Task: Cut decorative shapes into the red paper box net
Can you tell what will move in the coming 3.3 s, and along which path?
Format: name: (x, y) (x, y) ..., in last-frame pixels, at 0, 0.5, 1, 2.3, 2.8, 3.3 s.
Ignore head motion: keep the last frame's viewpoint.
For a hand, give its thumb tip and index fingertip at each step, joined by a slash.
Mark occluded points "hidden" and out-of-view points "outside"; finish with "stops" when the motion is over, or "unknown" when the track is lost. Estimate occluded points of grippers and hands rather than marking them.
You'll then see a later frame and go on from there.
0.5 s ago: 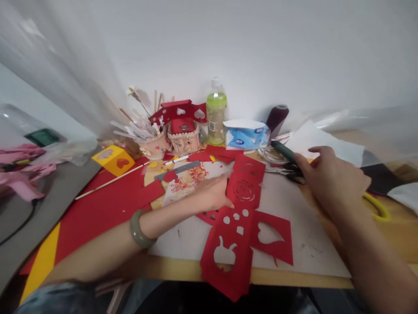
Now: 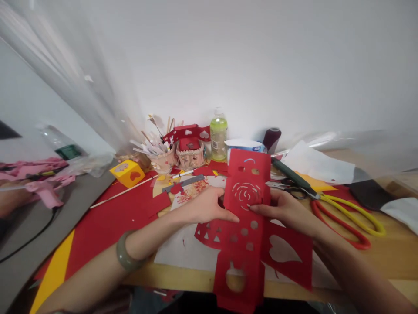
red paper box net with cutouts: (244, 230) (246, 236) (249, 242) (248, 240) (251, 227) (256, 235)
left hand: (240, 221)/(238, 211) (243, 222)/(239, 213) (245, 223)/(241, 218) (247, 221)/(241, 219) (241, 205)/(233, 205) (247, 221)/(238, 211)

